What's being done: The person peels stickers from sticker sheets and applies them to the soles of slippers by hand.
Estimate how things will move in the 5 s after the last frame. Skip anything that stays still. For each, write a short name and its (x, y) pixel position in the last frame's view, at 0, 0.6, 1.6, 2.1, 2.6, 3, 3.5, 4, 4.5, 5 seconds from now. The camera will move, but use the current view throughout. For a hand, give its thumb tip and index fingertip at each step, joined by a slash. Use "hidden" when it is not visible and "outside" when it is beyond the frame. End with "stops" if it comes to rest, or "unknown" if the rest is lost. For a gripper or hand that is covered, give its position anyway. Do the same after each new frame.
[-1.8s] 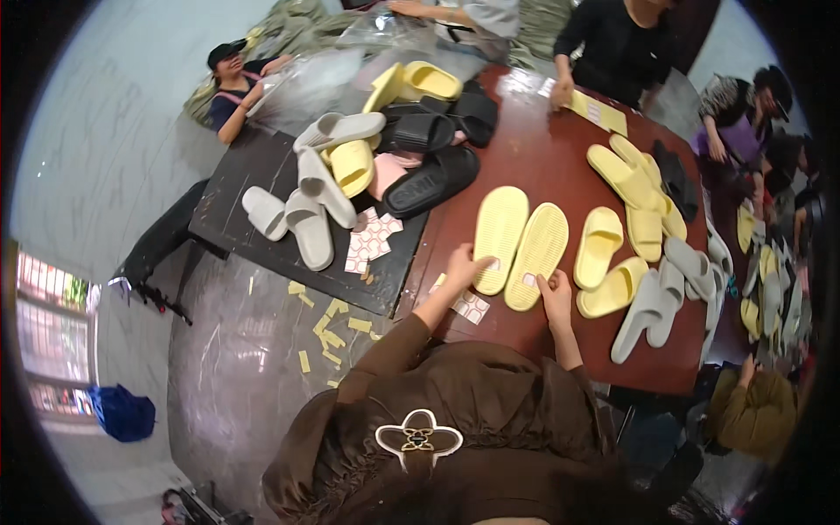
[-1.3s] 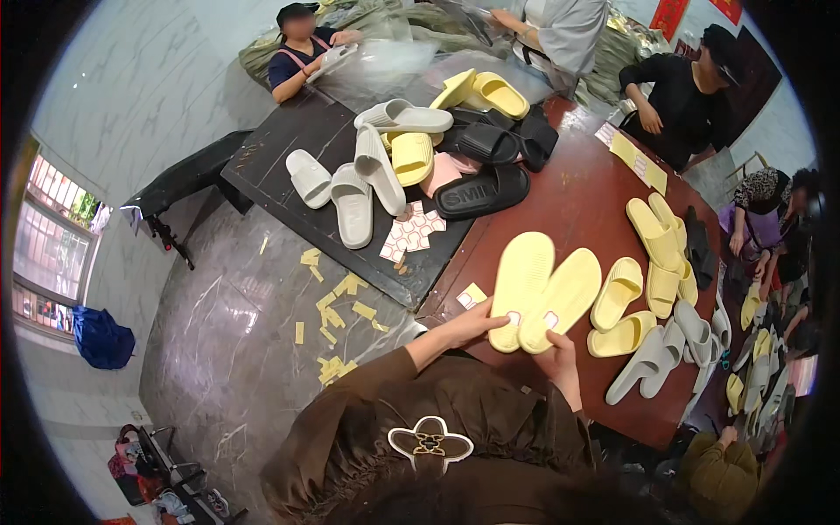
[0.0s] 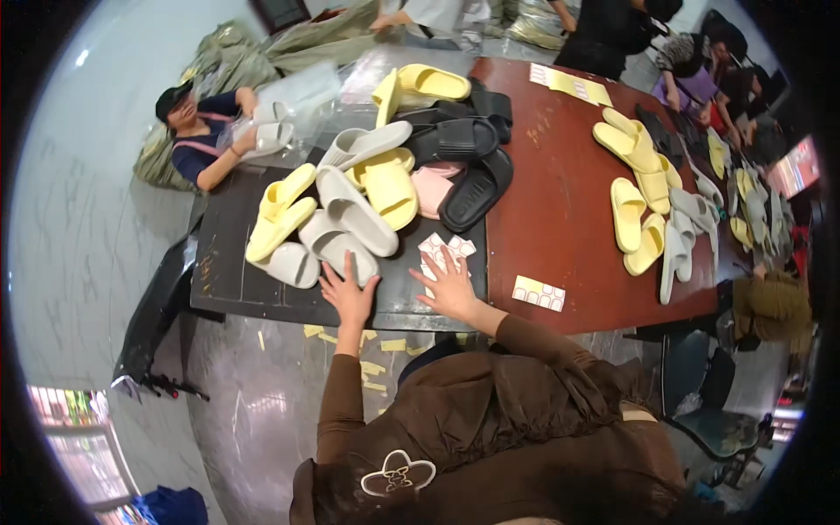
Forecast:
yellow slipper: (646, 244) (646, 244) (646, 244) (646, 244) (646, 244) (646, 244) (646, 244) (635, 244) (602, 216) (610, 215)
red and white sticker sheet: (445, 257) (531, 258) stops
black slipper with lettering: (475, 190) (475, 190) (368, 235) (297, 242) (305, 238) stops
black slipper: (453, 139) (453, 139) (453, 139) (340, 180) (347, 174) (347, 174) hidden hidden hidden hidden
black slipper: (491, 110) (491, 110) (487, 107) (442, 197) stops
black slipper: hidden hidden (431, 125) (403, 170) stops
pink slipper: hidden hidden (447, 162) (375, 211) (376, 200) stops
pink slipper: (432, 190) (432, 190) (364, 191) hidden hidden hidden hidden hidden hidden hidden
yellow slipper: (390, 192) (383, 195) (336, 136) (336, 136) (336, 136) (336, 136) (336, 136) hidden hidden hidden
light gray slipper: (339, 248) (309, 239) (309, 239) (309, 239) (309, 239) hidden hidden hidden hidden hidden
light gray slipper: (356, 210) (338, 206) (296, 173) (296, 173) (296, 173) (296, 173) hidden hidden hidden hidden
left hand: (376, 279)/(345, 253) (403, 263)/(394, 228) (414, 287)/(408, 256) (336, 278)/(331, 263) (415, 302)/(417, 282) (493, 294)/(508, 279) (605, 252)/(613, 231) (626, 230)/(621, 211) (604, 215)/(612, 215) (568, 230)/(562, 226)
right hand: (421, 298)/(414, 270) (496, 193)/(509, 164) (458, 139)/(466, 118) (414, 218)/(412, 193) (459, 225)/(453, 194) (697, 470)/(709, 507) (786, 319)/(802, 301) (641, 294)/(655, 267) (650, 247)/(644, 232) (621, 249)/(618, 240)

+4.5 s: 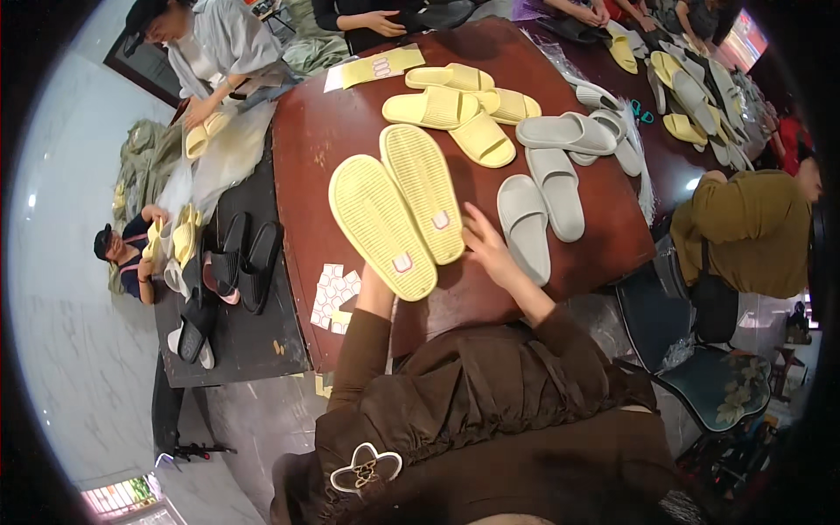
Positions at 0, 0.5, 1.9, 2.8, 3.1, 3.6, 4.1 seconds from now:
yellow slipper: (423, 193) (452, 203) (471, 213) (450, 271) (364, 333) (206, 338) (176, 298)
yellow slipper: (381, 226) (416, 208) (399, 242) (417, 238) (333, 298) (186, 315) (186, 235)
left hand: (392, 219)/(407, 212) (372, 246)/(375, 240) (417, 283)/(411, 279) (436, 245)/(441, 237) (352, 315)/(349, 309) (193, 329)/(187, 320) (247, 316)/(225, 304)
right hand: (463, 235)/(465, 211) (444, 242)/(449, 228) (491, 292)/(487, 293) (500, 272)/(491, 270) (489, 263)/(480, 264) (435, 289)/(428, 293) (446, 310)/(439, 306)

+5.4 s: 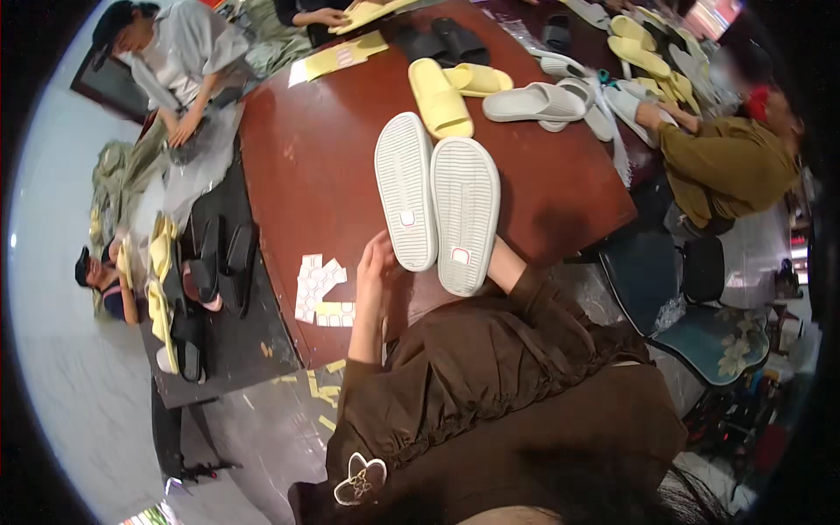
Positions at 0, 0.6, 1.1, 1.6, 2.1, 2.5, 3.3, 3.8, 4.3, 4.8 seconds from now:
light gray slipper: (465, 214) (428, 220) (430, 221) (410, 221) (412, 212) (407, 221) (417, 239) (321, 285) (209, 350) (215, 307)
light gray slipper: (406, 192) (371, 226) (367, 247) (373, 249) (373, 239) (368, 252) (368, 266) (284, 324) (173, 354) (205, 334)
left hand: (385, 246)/(387, 233) (387, 256)/(378, 244) (382, 286)/(364, 267) (397, 285)/(382, 266) (394, 270)/(390, 254) (387, 287)/(387, 265) (375, 291)/(400, 273) (317, 354)/(329, 323) (219, 375)/(206, 355) (256, 330)/(232, 306)
right hand: (465, 221)/(453, 223) (425, 229)/(414, 236) (444, 210)/(444, 215) (423, 243)/(418, 228) (423, 241)/(413, 233) (423, 242)/(416, 226) (441, 261)/(427, 248) (349, 304)/(348, 286) (231, 342)/(236, 341) (313, 348)/(312, 340)

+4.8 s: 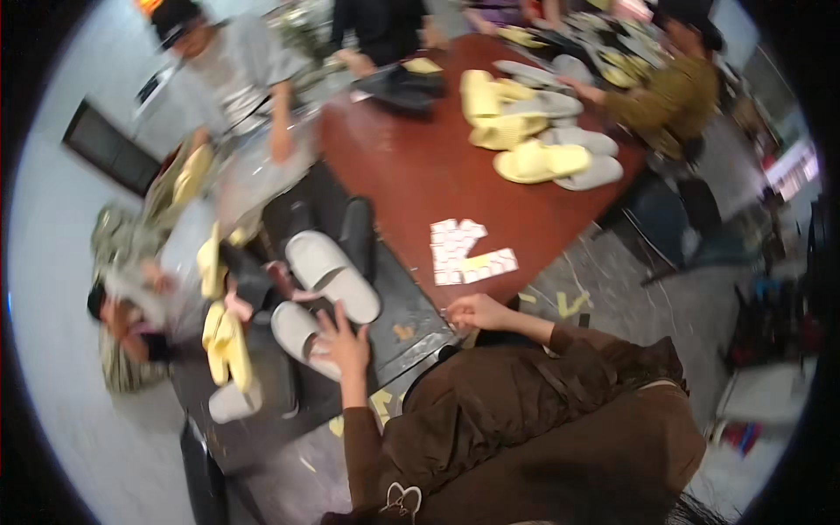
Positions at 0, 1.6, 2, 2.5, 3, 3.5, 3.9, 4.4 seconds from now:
light gray slipper: (307, 339) (334, 341) stops
yellow slipper: (542, 163) (542, 163) (542, 163) (542, 163) (531, 174) (560, 89) (525, 126) (536, 148)
yellow slipper: (508, 130) (508, 130) (508, 130) (508, 130) (481, 152) (557, 112) (543, 144) (541, 148)
red and white sticker sheet: (455, 245) (455, 245) (449, 242) (466, 240) (482, 224) stops
sticker strip with yellow backing: (488, 265) (495, 261) (494, 259) (492, 232) (486, 224) stops
left hand: (365, 330)/(335, 304) (497, 284)/(476, 258) (465, 294)/(442, 241) (472, 275)/(449, 249) (515, 206)/(488, 188) (489, 167)/(482, 162) (457, 182)/(468, 162) (481, 215)/(477, 191)
right hand: (454, 317)/(447, 312) (525, 195)/(510, 183) (503, 262)/(481, 244) (492, 256)/(476, 235) (492, 180)/(489, 166) (541, 199)/(535, 172) (523, 182)/(503, 188) (526, 169)/(512, 176)

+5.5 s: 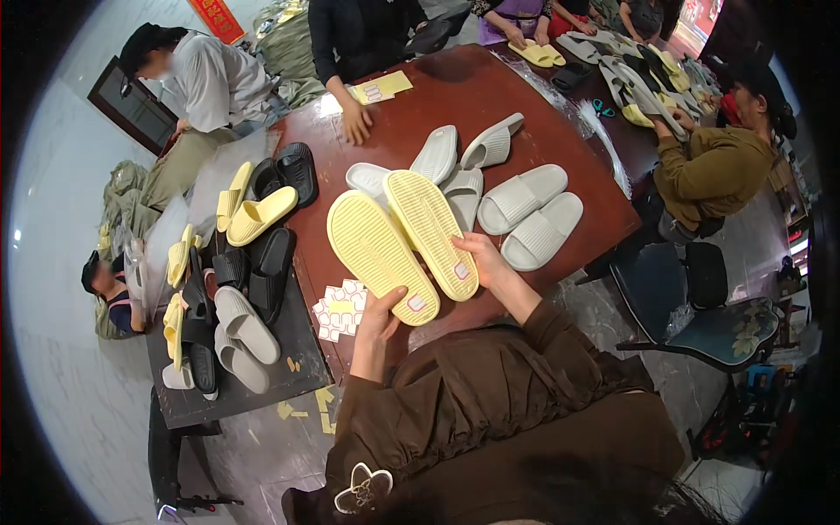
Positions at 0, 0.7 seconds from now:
yellow slipper: (382, 256) (421, 257)
yellow slipper: (430, 234) (461, 251)
left hand: (405, 288)/(404, 262) (456, 299)/(439, 264)
right hand: (453, 237)/(440, 239) (491, 237)/(485, 237)

